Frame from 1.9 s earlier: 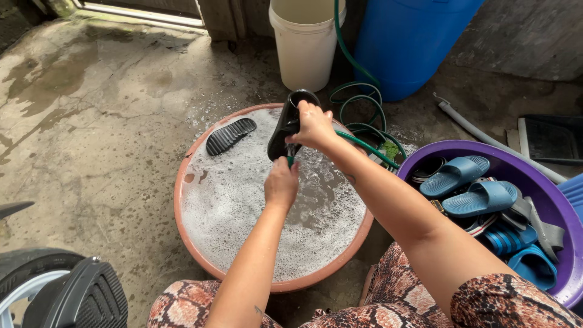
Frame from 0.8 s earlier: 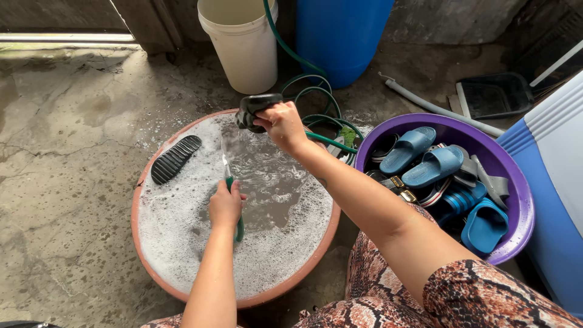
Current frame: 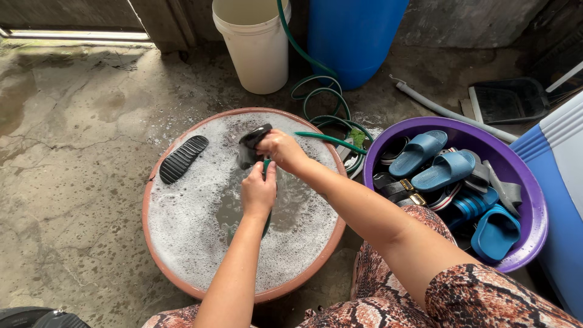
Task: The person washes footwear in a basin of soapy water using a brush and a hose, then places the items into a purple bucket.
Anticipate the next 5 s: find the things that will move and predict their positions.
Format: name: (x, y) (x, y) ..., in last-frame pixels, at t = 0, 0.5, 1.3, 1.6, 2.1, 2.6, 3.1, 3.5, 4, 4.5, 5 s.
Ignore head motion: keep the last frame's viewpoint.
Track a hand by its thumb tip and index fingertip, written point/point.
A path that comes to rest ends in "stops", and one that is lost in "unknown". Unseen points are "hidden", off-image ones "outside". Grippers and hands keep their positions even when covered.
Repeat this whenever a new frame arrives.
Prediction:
black slide sandal: (252, 146) (257, 138) (260, 136) (253, 146) (257, 144) (254, 145) (253, 141) (266, 141) (254, 139) (267, 106) (295, 131)
green garden hose: (266, 166) (247, 162) (259, 165) (259, 168) (253, 170) (250, 171) (250, 171) (235, 172) (256, 165) (230, 171) (228, 175)
left hand: (272, 162)/(267, 170) (251, 157)/(251, 167) (264, 158)/(263, 171) (264, 160)/(262, 175) (257, 165)/(258, 178) (254, 165)/(253, 175) (253, 165)/(251, 173) (237, 167)/(240, 176) (259, 157)/(261, 170) (231, 167)/(242, 180) (230, 168)/(239, 181)
right hand: (265, 152)/(260, 149) (272, 155)/(262, 151) (272, 154)/(267, 151) (263, 144)/(261, 142) (265, 131)/(268, 127) (270, 125)/(272, 124) (272, 123)/(271, 132) (274, 148)/(272, 134) (263, 160)/(259, 155) (269, 133)/(265, 122) (294, 127)/(304, 117)

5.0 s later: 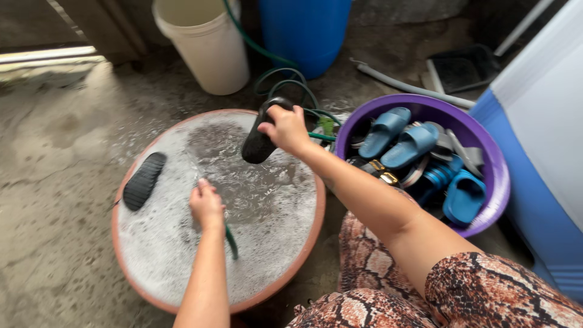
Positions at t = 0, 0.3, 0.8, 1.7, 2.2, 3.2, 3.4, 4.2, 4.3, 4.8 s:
black slide sandal: (263, 132) (366, 114) (429, 192) (445, 183) stops
black slide sandal: (144, 181) (144, 181) (144, 181) (144, 181) (144, 181) (140, 192) (155, 183) (216, 162) (218, 159) (228, 135)
green garden hose: (201, 187) (198, 187) (204, 191) (196, 203) (163, 218) (172, 216) (182, 207) (238, 182) (238, 182) (233, 186)
left hand: (201, 179)/(214, 191) (199, 182)/(210, 194) (204, 185)/(216, 199) (192, 193)/(204, 202) (161, 209)/(179, 219) (170, 208)/(184, 222) (181, 203)/(193, 216) (239, 176)/(238, 191) (242, 178)/(241, 193) (235, 181)/(240, 195)
right hand: (261, 128)/(270, 117) (368, 122)/(394, 96) (439, 182)/(450, 171) (304, 130)/(306, 114) (202, 188)/(192, 173) (162, 192)/(147, 186) (171, 176)/(159, 169) (231, 144)/(218, 134) (230, 135)/(220, 127) (245, 99)/(240, 100)

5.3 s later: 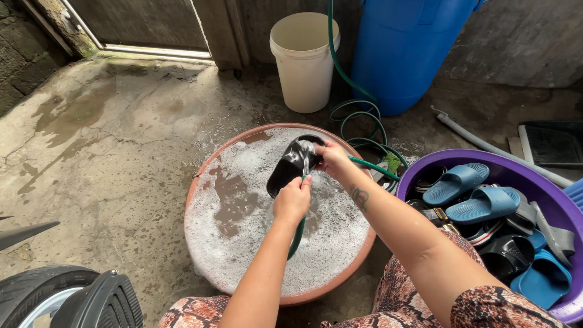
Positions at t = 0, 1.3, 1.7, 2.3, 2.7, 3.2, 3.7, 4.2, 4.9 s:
black slide sandal: (293, 164) (296, 159) (294, 157) (300, 157) (292, 168) (294, 158) (305, 150) (303, 150) (340, 127)
green garden hose: (304, 181) (303, 186) (306, 190) (300, 184) (303, 183) (295, 187) (282, 191) (300, 184) (290, 185)
left hand: (308, 176)/(304, 190) (308, 181)/(305, 195) (310, 187)/(307, 199) (303, 179)/(300, 193) (308, 178)/(303, 194) (301, 182)/(298, 196) (283, 188)/(285, 205) (305, 179)/(303, 194) (295, 181)/(294, 195)
right hand: (314, 145)/(310, 143) (318, 159)/(317, 157) (320, 156)/(319, 154) (319, 149)/(322, 143) (313, 157)/(319, 153) (314, 142)/(323, 143) (327, 132)/(335, 136) (321, 139)/(328, 137) (356, 121)/(362, 117)

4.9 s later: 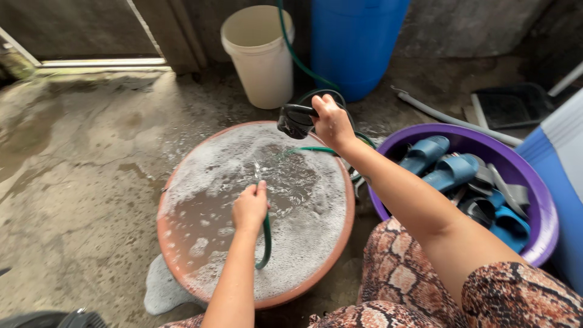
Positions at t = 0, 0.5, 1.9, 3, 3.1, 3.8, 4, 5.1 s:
black slide sandal: (297, 120) (330, 125) (503, 193) stops
green garden hose: (259, 186) (257, 193) (267, 206) (270, 201) (271, 200) (277, 205) (280, 206) (280, 215)
blue scrub brush, white toothbrush and green sponge bunch: (351, 151) (351, 151) (351, 151) (351, 151) (351, 151) (351, 151) (347, 154) (352, 164)
left hand: (262, 181)/(264, 194) (261, 188)/(265, 204) (274, 208)/(271, 214) (273, 203)/(270, 209) (276, 202)/(273, 208) (283, 207)/(279, 212) (285, 208)/(279, 213) (281, 219)/(274, 214)
right hand: (313, 112)/(318, 108) (358, 112)/(365, 106) (449, 173)/(440, 178) (333, 197)/(336, 197) (331, 198)/(333, 198) (346, 184)/(346, 185) (365, 162)/(362, 163) (349, 161)/(363, 159)

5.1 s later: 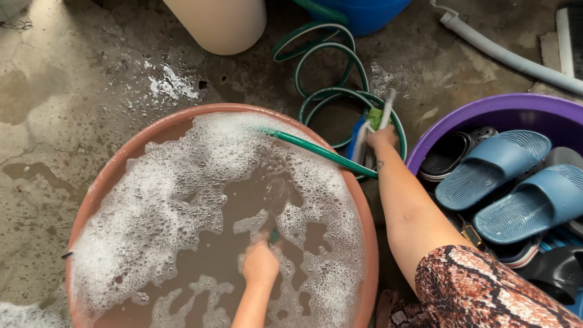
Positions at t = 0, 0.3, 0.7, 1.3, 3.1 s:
green garden hose: (273, 237) (278, 237) (277, 236) (272, 253) (255, 132)
blue scrub brush, white toothbrush and green sponge bunch: (367, 135) (365, 141) (360, 137) (355, 87) outside
left hand: (275, 244)/(266, 233) (280, 242)/(268, 232) (278, 243)/(270, 230) (271, 261)/(268, 245) (294, 265)/(275, 237)
right hand: (365, 134)/(385, 128) (367, 138)/(372, 125) (366, 137)/(372, 128) (373, 91)/(387, 79) outside

